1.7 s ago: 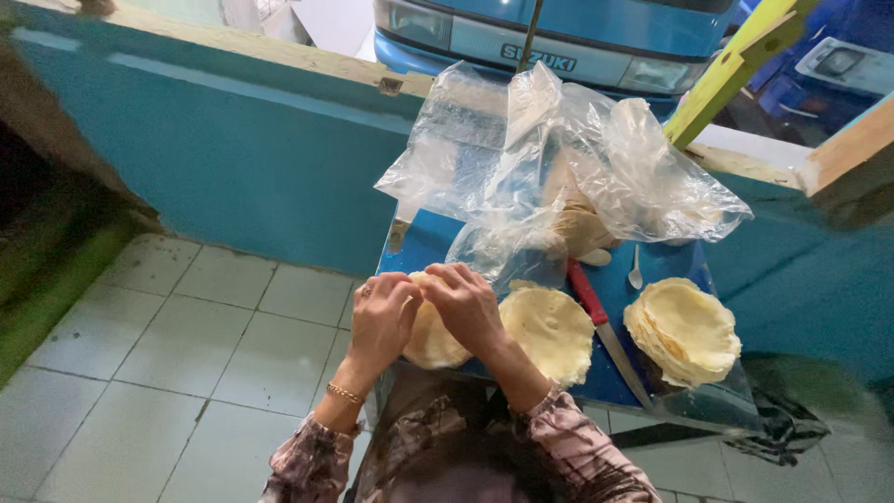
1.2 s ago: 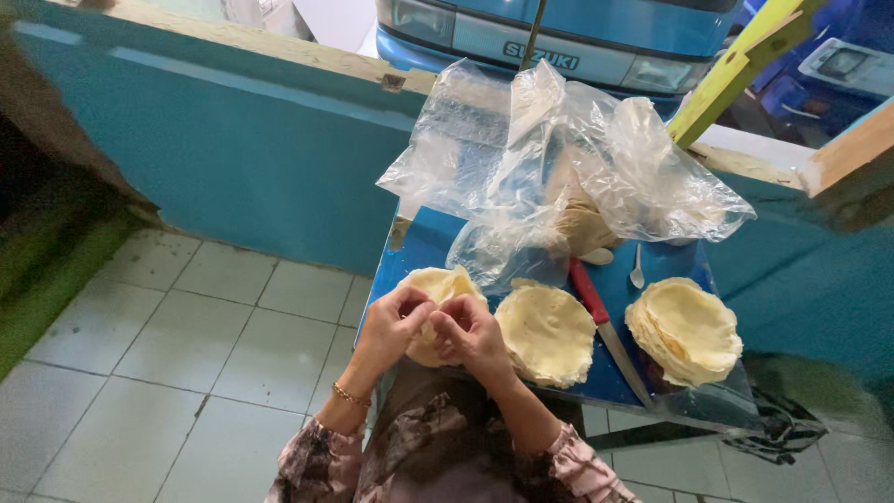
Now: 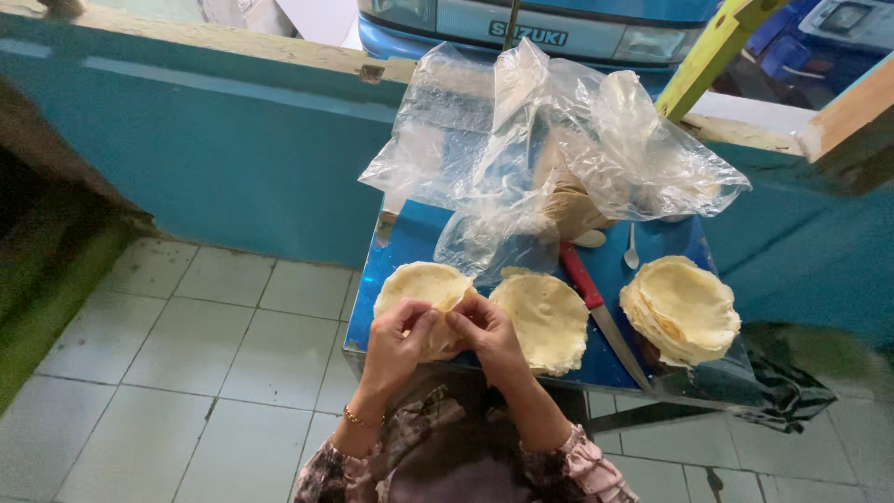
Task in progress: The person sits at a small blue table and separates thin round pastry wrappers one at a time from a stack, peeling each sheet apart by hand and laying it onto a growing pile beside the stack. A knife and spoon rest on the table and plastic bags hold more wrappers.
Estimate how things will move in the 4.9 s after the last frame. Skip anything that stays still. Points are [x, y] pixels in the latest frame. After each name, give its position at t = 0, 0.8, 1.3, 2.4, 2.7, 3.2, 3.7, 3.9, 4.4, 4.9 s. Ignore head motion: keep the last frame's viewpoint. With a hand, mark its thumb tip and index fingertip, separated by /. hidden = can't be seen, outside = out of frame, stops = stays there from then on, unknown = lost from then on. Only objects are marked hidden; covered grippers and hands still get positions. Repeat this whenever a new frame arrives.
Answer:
thin bunch of round pastry wrappers: [439, 319] [443, 317] [435, 323] [370, 328] [373, 340] [433, 360] [473, 365] [489, 380] [495, 374] [506, 369]
thin round pastry wrapper: hidden hidden [457, 310] [537, 313] stops
left hand: [435, 313]/[434, 308] [437, 313]/[438, 310] [425, 308]/[427, 306] [334, 306]/[338, 302] [357, 307]/[358, 302] [488, 325]/[496, 307] [484, 338]/[485, 303] [488, 356]/[480, 317] [492, 374]/[496, 368] [485, 363]/[484, 361]
right hand: [451, 317]/[452, 320] [452, 313]/[453, 295] [452, 305]/[453, 298] [522, 333]/[527, 321] [531, 351]/[530, 329] [540, 367]/[556, 318] [517, 375]/[529, 359] [487, 391]/[502, 363] [510, 383]/[512, 369] [530, 368]/[523, 348]

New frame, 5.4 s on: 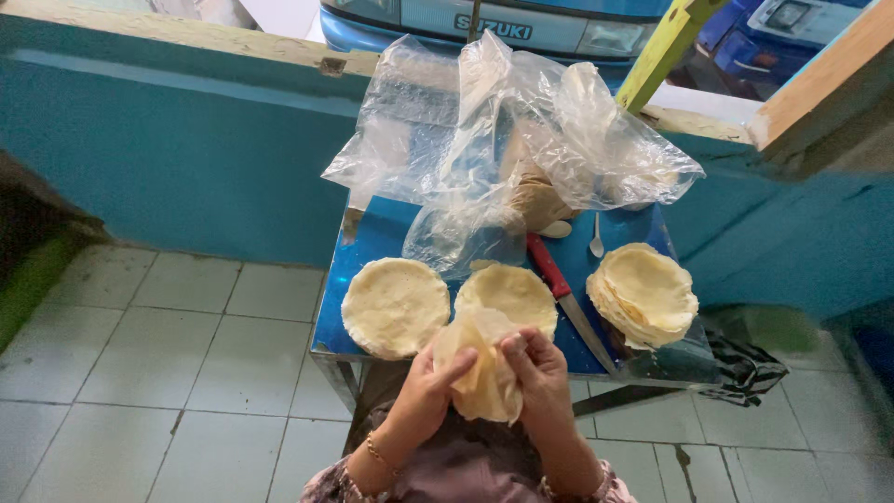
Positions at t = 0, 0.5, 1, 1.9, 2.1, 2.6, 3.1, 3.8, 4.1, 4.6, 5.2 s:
thin bunch of round pastry wrappers: [469, 366] [406, 341] [361, 332] [361, 341] [365, 337] [412, 344] [459, 328] [470, 355] [469, 353] [467, 371] [472, 359]
thin round pastry wrapper: [494, 356] [562, 333] [504, 305] stops
left hand: [456, 348]/[469, 332] [373, 320]/[385, 307] [348, 312]/[356, 295] [357, 319]/[365, 298] [365, 320]/[371, 297] [419, 322]/[425, 305] [458, 322]/[469, 307] [447, 331]/[453, 333] [451, 340]/[458, 342] [463, 347]/[466, 354] [468, 364]/[466, 356]
right hand: [516, 343]/[511, 345] [606, 315]/[594, 299] [496, 341]/[489, 313] [538, 293]/[548, 293] [536, 299]/[548, 291] [458, 388]/[479, 322] [494, 333]/[499, 310] [473, 365]/[476, 354] [475, 372]/[476, 362] [488, 354]/[481, 353] [492, 362]/[488, 351]

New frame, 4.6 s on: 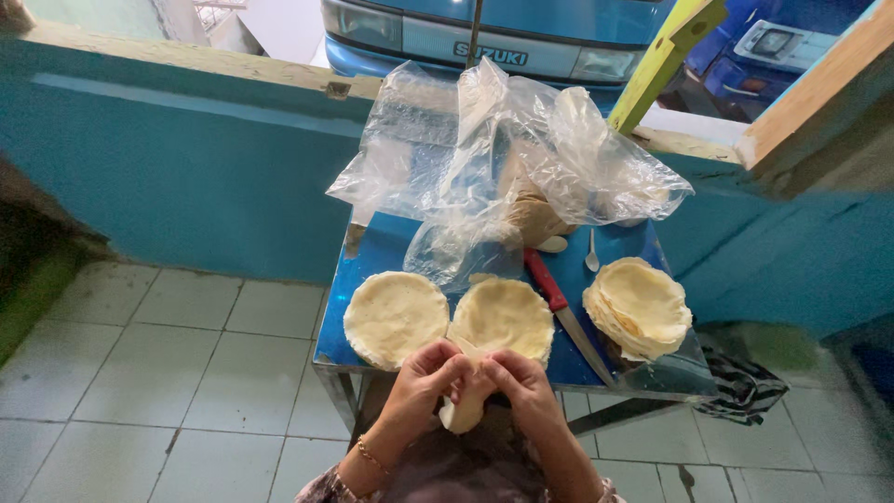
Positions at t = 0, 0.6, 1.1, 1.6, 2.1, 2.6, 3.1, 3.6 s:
thin bunch of round pastry wrappers: [467, 384] [471, 372] [486, 392] [488, 379] [460, 362] [368, 344] [342, 341] [354, 338]
thin round pastry wrapper: hidden hidden hidden hidden [510, 365] [587, 337] [501, 320] [501, 325]
left hand: [462, 360]/[465, 367] [467, 377]/[465, 368] [482, 367]/[482, 364] [479, 378]/[478, 374] [427, 342]/[443, 357] [349, 318]/[365, 333] [328, 316]/[344, 330] [346, 320]/[360, 333]
right hand: [487, 367]/[480, 367] [491, 375]/[486, 364] [506, 370]/[504, 368] [511, 349]/[505, 351] [543, 352]/[536, 352] [612, 294]/[596, 295] [498, 353]/[502, 326] [529, 369]/[512, 348]

